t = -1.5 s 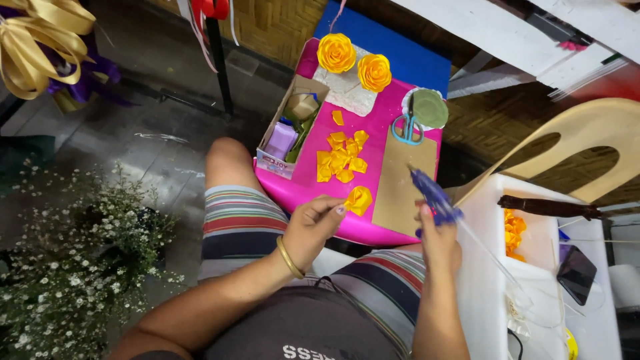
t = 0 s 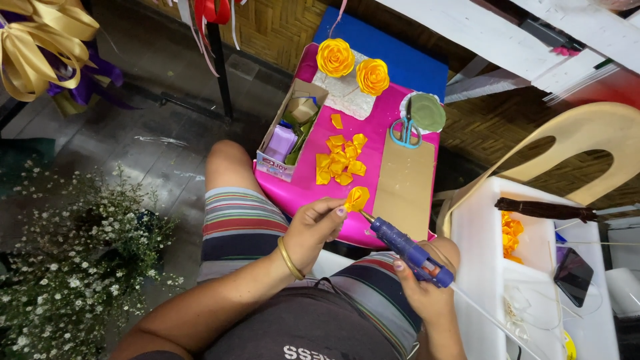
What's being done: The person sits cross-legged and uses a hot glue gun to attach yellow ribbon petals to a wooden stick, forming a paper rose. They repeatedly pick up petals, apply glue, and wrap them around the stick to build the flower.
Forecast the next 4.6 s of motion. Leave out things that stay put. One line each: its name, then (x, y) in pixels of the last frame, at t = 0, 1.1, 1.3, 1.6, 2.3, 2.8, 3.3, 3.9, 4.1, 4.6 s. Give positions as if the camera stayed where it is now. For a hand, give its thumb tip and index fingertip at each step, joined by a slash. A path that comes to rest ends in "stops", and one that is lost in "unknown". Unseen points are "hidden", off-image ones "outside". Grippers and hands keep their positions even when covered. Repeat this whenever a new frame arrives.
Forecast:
blue hot glue gun: (410, 251) (412, 201) stops
yellow ribbon rosebud on a wooden stick: (356, 199) (372, 221) (379, 238) (380, 241) (377, 242) (387, 251) (388, 260) (388, 271) (391, 265) (391, 273)
left hand: (342, 212)/(349, 203) (355, 223)/(359, 220) (363, 235)/(366, 235) (367, 239)/(371, 237) (369, 245)/(373, 242) (374, 249)/(375, 249) (375, 263)/(375, 254) (374, 272)/(376, 262) (373, 267)/(375, 257) (375, 275)/(376, 263)
right hand: (398, 258)/(403, 261) (394, 242)/(402, 233) (391, 251)/(407, 242) (384, 253)/(385, 253) (380, 244)/(387, 248) (378, 252)/(389, 247) (384, 267)/(390, 255) (392, 284)/(396, 269) (411, 282)/(412, 253) (380, 275)/(382, 273)

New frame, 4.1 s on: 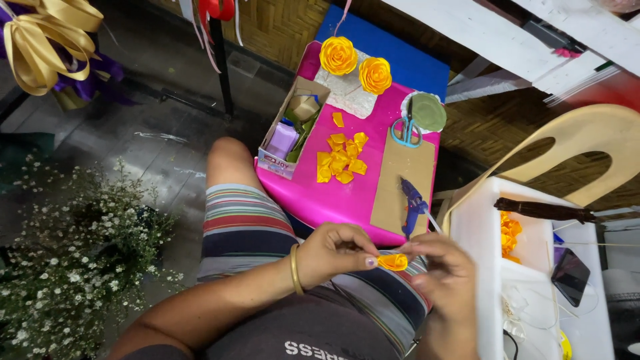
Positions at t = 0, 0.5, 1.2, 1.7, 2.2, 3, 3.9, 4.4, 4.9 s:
left hand: (375, 264)/(376, 254) (377, 271)/(378, 259) (375, 276)/(378, 265) stops
right hand: (413, 279)/(414, 250) (381, 272)/(384, 270) (382, 277)/(382, 273) stops

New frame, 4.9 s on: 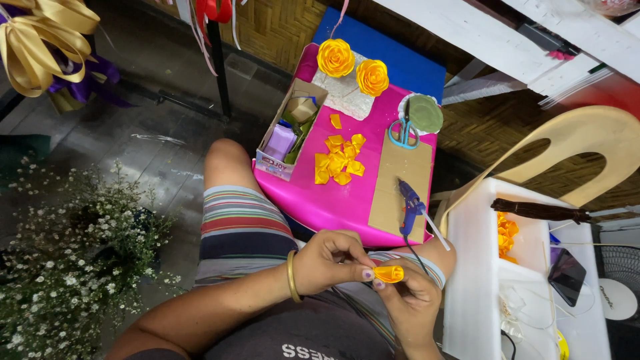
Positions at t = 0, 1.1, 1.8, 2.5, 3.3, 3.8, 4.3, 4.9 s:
yellow ribbon rosebud on a wooden stick: (388, 273) (389, 273) (387, 274) (377, 247) (369, 244) (311, 210) (295, 208) (347, 198)
yellow ribbon petal: (342, 178) (342, 178) (342, 178) (342, 178) (342, 178) (342, 178) (350, 181) (384, 220)
left hand: (371, 275)/(374, 265) (371, 274)/(374, 264) (371, 276)/(373, 265) (367, 256)/(365, 241) (350, 260)/(358, 241) (319, 225)/(323, 227) (319, 221)/(318, 221) (355, 221)/(356, 219)
right hand: (376, 277)/(377, 276) (377, 276)/(378, 275) (376, 277)/(376, 276) (389, 266)/(385, 272) (343, 257)/(342, 248) (311, 251)/(313, 245) (352, 189)/(349, 189) (377, 216)/(370, 208)

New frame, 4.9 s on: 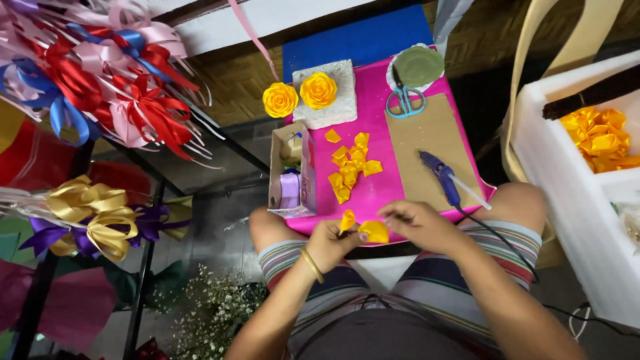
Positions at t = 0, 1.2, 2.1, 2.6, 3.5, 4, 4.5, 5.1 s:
blue hot glue gun: (440, 171) (406, 249) (411, 250) (417, 248) (430, 233) (438, 165) (435, 171) (435, 171)
yellow ribbon rosebud on a wooden stick: (347, 220) (306, 221) (310, 223) (310, 224) (312, 227) (334, 230) (356, 241) (367, 231)
yellow ribbon petal: (374, 232) (349, 214) (351, 214) (352, 215) (356, 223) (368, 244) (385, 264) (388, 239)
left hand: (366, 237)/(367, 234) (340, 224)/(335, 242) (344, 226)/(345, 236) (343, 228)/(346, 235) (346, 232)/(348, 238) (357, 240)/(361, 241) (377, 257)/(379, 265) (358, 251)/(365, 235)
right hand: (385, 222)/(378, 215) (402, 262)/(413, 253) (405, 263)/(420, 257) (411, 259)/(425, 254) (425, 245)/(434, 239) (429, 172)/(447, 173) (391, 261)/(411, 271) (400, 235)/(408, 252)

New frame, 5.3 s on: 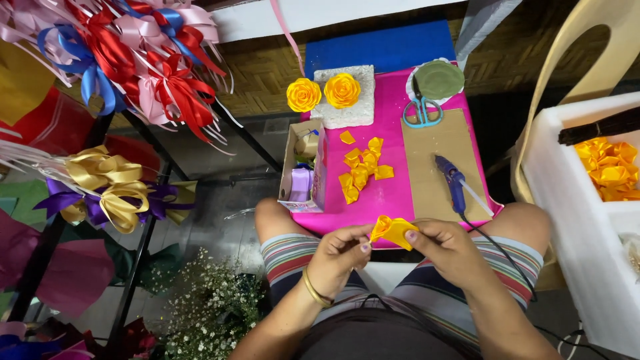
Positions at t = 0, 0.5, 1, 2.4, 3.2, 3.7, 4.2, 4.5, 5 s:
yellow ribbon rosebud on a wooden stick: (381, 227) (386, 230) (384, 225) (387, 230) (389, 232) (391, 232) (391, 232) (390, 232) (392, 238)
left hand: (369, 246)/(374, 226) (373, 249)/(378, 233) (371, 245)/(375, 229) (377, 241)/(374, 233) (377, 240)/(379, 232) (377, 242)/(380, 232) (374, 245)/(377, 234) (378, 246)/(375, 239) (373, 253)/(362, 234)
right hand: (405, 233)/(409, 251) (401, 235)/(395, 246) (404, 239)/(393, 238) (394, 244)/(382, 245) (390, 248)/(382, 245) (386, 247)/(383, 245) (379, 248)/(375, 238) (377, 248)/(375, 241) (380, 249)/(382, 254)

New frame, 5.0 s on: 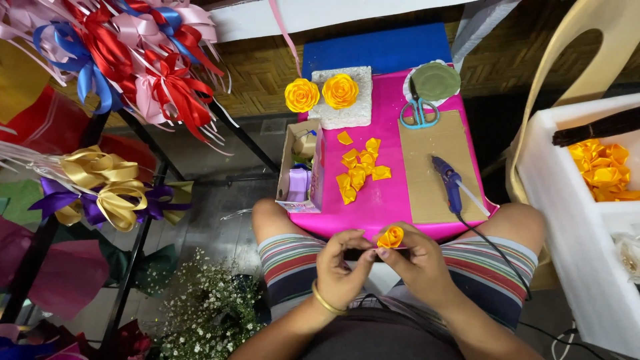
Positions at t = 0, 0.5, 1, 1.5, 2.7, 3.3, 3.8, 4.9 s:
yellow ribbon rosebud on a wooden stick: (390, 237) (376, 254) (391, 245) (406, 230) (411, 238) stops
left hand: (372, 252)/(360, 233) (377, 250)/(388, 248) (346, 239)/(342, 226) (308, 254)/(276, 235) (290, 238)/(258, 229) stops
right hand: (379, 248)/(380, 253) (367, 270)/(358, 249) (381, 259)/(379, 256) (395, 241)/(391, 233) (401, 248)/(402, 247) stops

